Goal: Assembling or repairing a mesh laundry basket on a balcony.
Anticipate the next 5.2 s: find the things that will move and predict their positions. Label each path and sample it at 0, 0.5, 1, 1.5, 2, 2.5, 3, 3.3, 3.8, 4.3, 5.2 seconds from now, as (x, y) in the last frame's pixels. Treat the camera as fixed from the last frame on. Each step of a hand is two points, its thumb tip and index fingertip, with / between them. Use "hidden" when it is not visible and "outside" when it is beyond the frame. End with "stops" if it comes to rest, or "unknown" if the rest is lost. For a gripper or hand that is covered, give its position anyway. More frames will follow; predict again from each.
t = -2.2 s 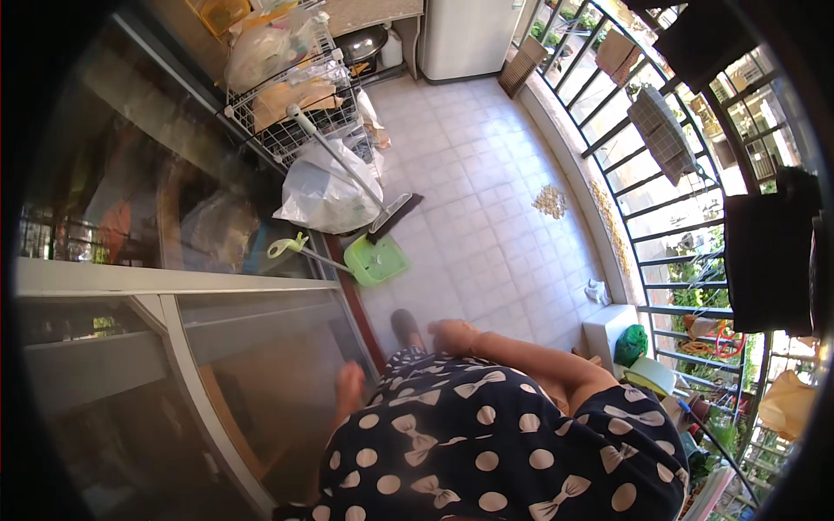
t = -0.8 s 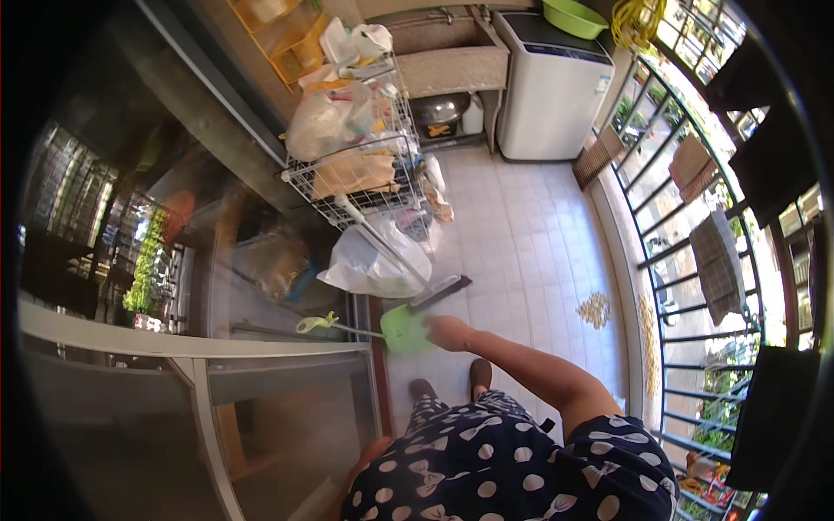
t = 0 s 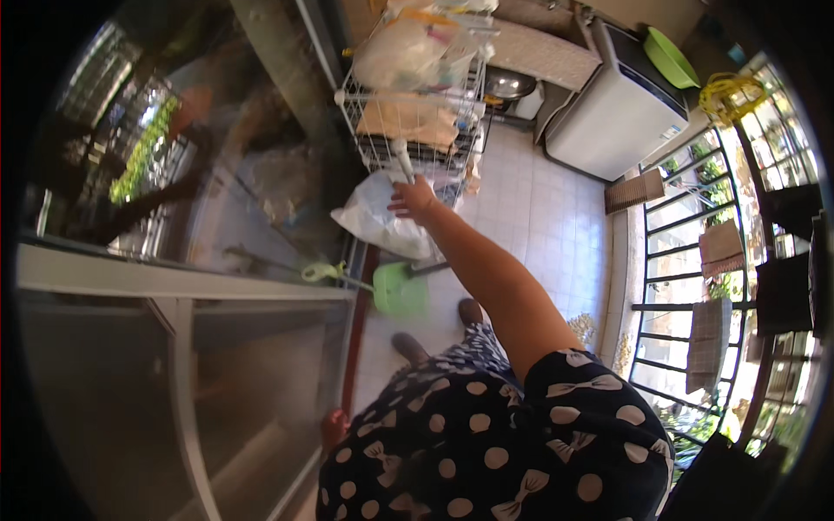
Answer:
broom with grey handle: (417, 215) (440, 234) (518, 248) (517, 284) (507, 306) (457, 326) (491, 321) (460, 307) (376, 264) (395, 244) (415, 191)
green long-handled dustpan: (397, 289) (397, 289) (397, 289) (397, 289) (397, 291) (396, 301) (400, 301) (395, 299) (397, 312) stops
left hand: (345, 417)/(343, 415) (379, 402)/(377, 396) (330, 309)/(322, 304) (332, 288)/(317, 282) (343, 281)/(343, 282) (346, 297)/(344, 298) (349, 295)/(347, 294) (343, 274)/(341, 266) (342, 306)/(330, 294) (381, 354)/(378, 344) (482, 187)/(479, 181)
right hand: (390, 187)/(405, 177) (416, 193)/(420, 196) (551, 242)/(551, 244) (534, 319)/(526, 320) (505, 347)/(509, 347) (509, 385)/(503, 365) (513, 361)/(513, 359) (473, 316)/(470, 324) (339, 247)/(338, 258) (351, 272)/(340, 252) (741, 69)/(737, 78)

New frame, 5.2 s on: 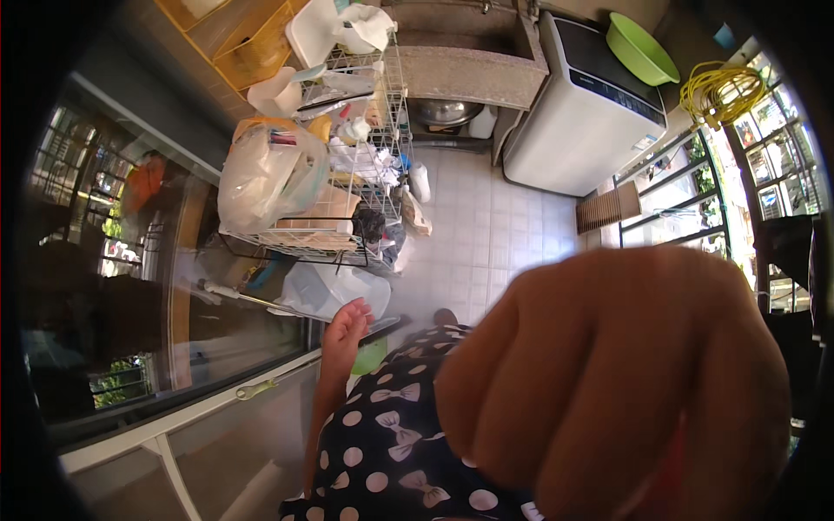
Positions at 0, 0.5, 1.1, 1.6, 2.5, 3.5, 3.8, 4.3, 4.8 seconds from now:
filled plastic bag with orange and blue contents: (274, 173) (274, 173) (274, 173) (274, 173) (263, 187) (265, 190) (268, 186) (240, 178) (202, 170)
left hand: (361, 316)/(363, 302) (336, 330)/(339, 316) (285, 184)/(276, 171) (279, 191)/(262, 186) (191, 180)/(199, 180) (195, 167)/(187, 161) (174, 137)/(168, 130) (129, 165)/(127, 160) (95, 179)/(94, 175)
right hand: outside (766, 363)/(741, 384) outside outside (312, 136)/(291, 140) (322, 163)/(315, 169) (330, 152)/(322, 160) (260, 72)/(252, 73) (224, 59)/(217, 57)

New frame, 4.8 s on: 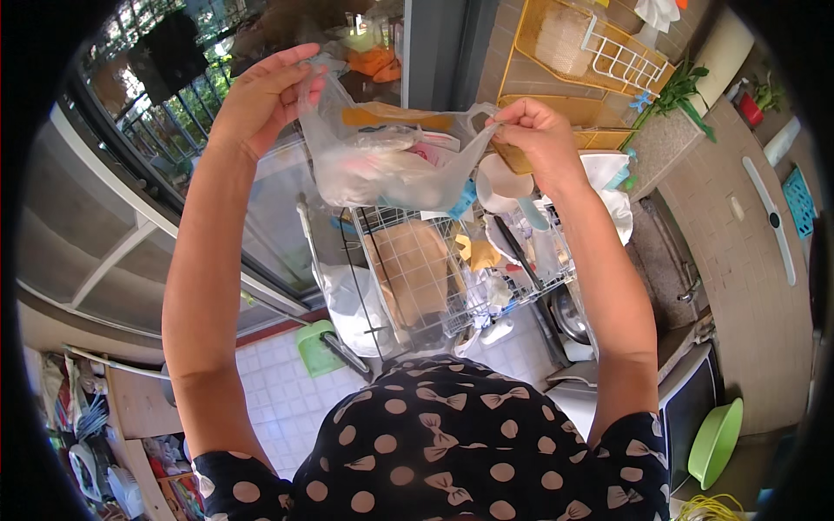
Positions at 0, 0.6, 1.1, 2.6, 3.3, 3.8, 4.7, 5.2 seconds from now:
filled plastic bag with orange and blue contents: (388, 159) (374, 179) (354, 191) (391, 238) (371, 251) (373, 247) (365, 255) (365, 243)
left hand: (308, 64)/(318, 52) (292, 104)/(305, 83) (264, 121)/(260, 124) (334, 210)/(333, 205) (304, 258)/(308, 250) (317, 245)/(319, 236) (330, 229)/(319, 229) (406, 244)/(399, 238)
right hand: (501, 128)/(499, 117) (440, 113)/(434, 95) (428, 118)/(418, 110) (444, 193)/(432, 181) (388, 231)/(378, 227) (370, 248)/(364, 243) (401, 257)/(377, 241) (425, 248)/(424, 229)

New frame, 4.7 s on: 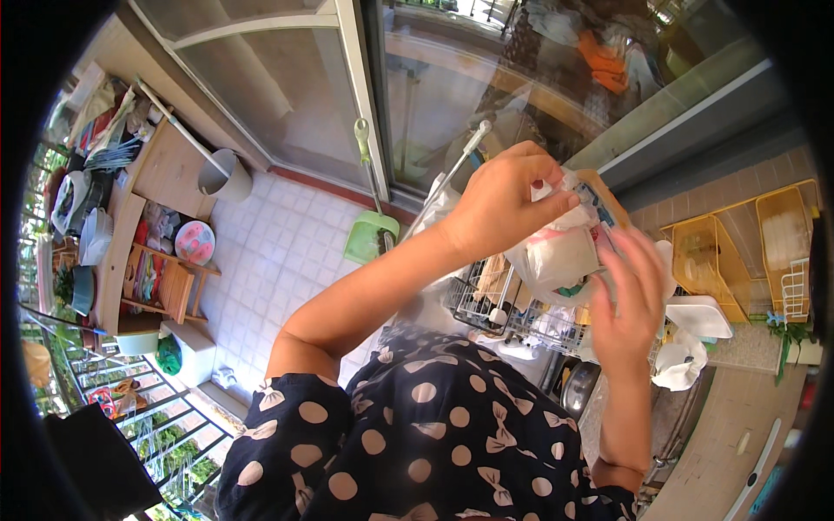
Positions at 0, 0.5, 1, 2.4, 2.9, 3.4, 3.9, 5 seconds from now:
filled plastic bag with orange and blue contents: (558, 241) (551, 223) (566, 245) (571, 239) (569, 223) (566, 222) (575, 229) (569, 247)
left hand: (568, 200)/(553, 187) (606, 272)/(599, 259) (614, 238)/(614, 256) (569, 208)/(577, 200) (557, 154)/(554, 155) (545, 151)/(547, 154) (556, 157)/(558, 162) (606, 207)/(600, 208)
right hand: (599, 280)/(602, 255) (602, 282)/(611, 265) (625, 254)/(620, 215) (592, 261)/(596, 262) (589, 278)/(591, 282) (589, 287)/(595, 292) (629, 268)/(623, 269) (624, 223)/(628, 214)

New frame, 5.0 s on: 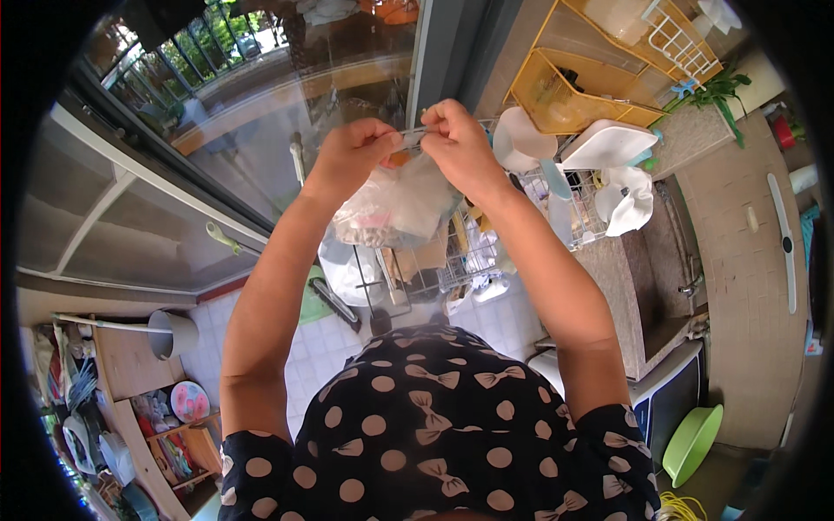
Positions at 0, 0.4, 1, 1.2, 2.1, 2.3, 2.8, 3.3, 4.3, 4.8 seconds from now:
filled plastic bag with orange and blue contents: (394, 199) (391, 201) (389, 197) (389, 189) (570, 385) (553, 388) (493, 370) (452, 348) (458, 343) (452, 337)
left hand: (398, 138)/(397, 142) (402, 140)/(400, 150) (391, 120)/(396, 138) (380, 99)/(386, 115) (597, 314)/(585, 312) (567, 349)/(563, 351) (481, 378)/(476, 375) (417, 379)/(418, 369) (397, 261)/(387, 263) (398, 267)/(396, 269)
right hand: (427, 135)/(428, 124) (412, 146)/(409, 148) (406, 141)/(405, 139) (405, 124)/(397, 128) (581, 347)/(578, 322) (545, 364)/(555, 340) (469, 377)/(473, 372) (456, 352)/(456, 345) stops

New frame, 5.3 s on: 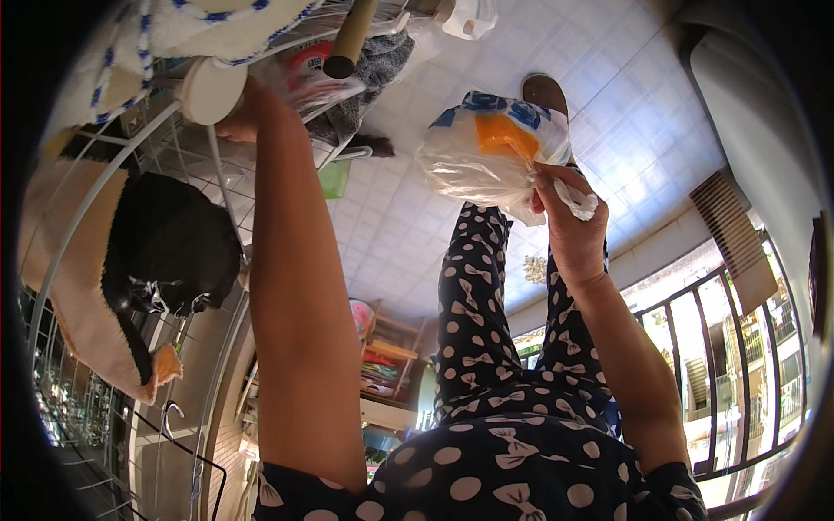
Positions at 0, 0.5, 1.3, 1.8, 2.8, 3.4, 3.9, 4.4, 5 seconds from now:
filled plastic bag with orange and blue contents: (493, 154) (510, 148) (242, 126) (240, 115) hidden hidden hidden hidden hidden
empty clear plastic bag: (306, 91) (305, 117) (428, 272) (399, 210) (207, 143) (279, 132) (309, 140) stops
left hand: (251, 81)/(202, 92) (319, 129)/(302, 124) (429, 307)/(408, 295) (393, 252)/(387, 241) (236, 137)/(211, 139) (260, 107)/(197, 143) (361, 190)/(314, 164) (513, 385)/(516, 350) (458, 419)/(451, 383)
right hand: (537, 181)/(532, 170) (572, 179)/(563, 167) (271, 136)/(252, 112) (463, 141)/(463, 113) (248, 118)/(254, 106) (353, 135)/(335, 77) (487, 279)/(480, 252) (537, 361)/(531, 330) (638, 318)/(637, 285)

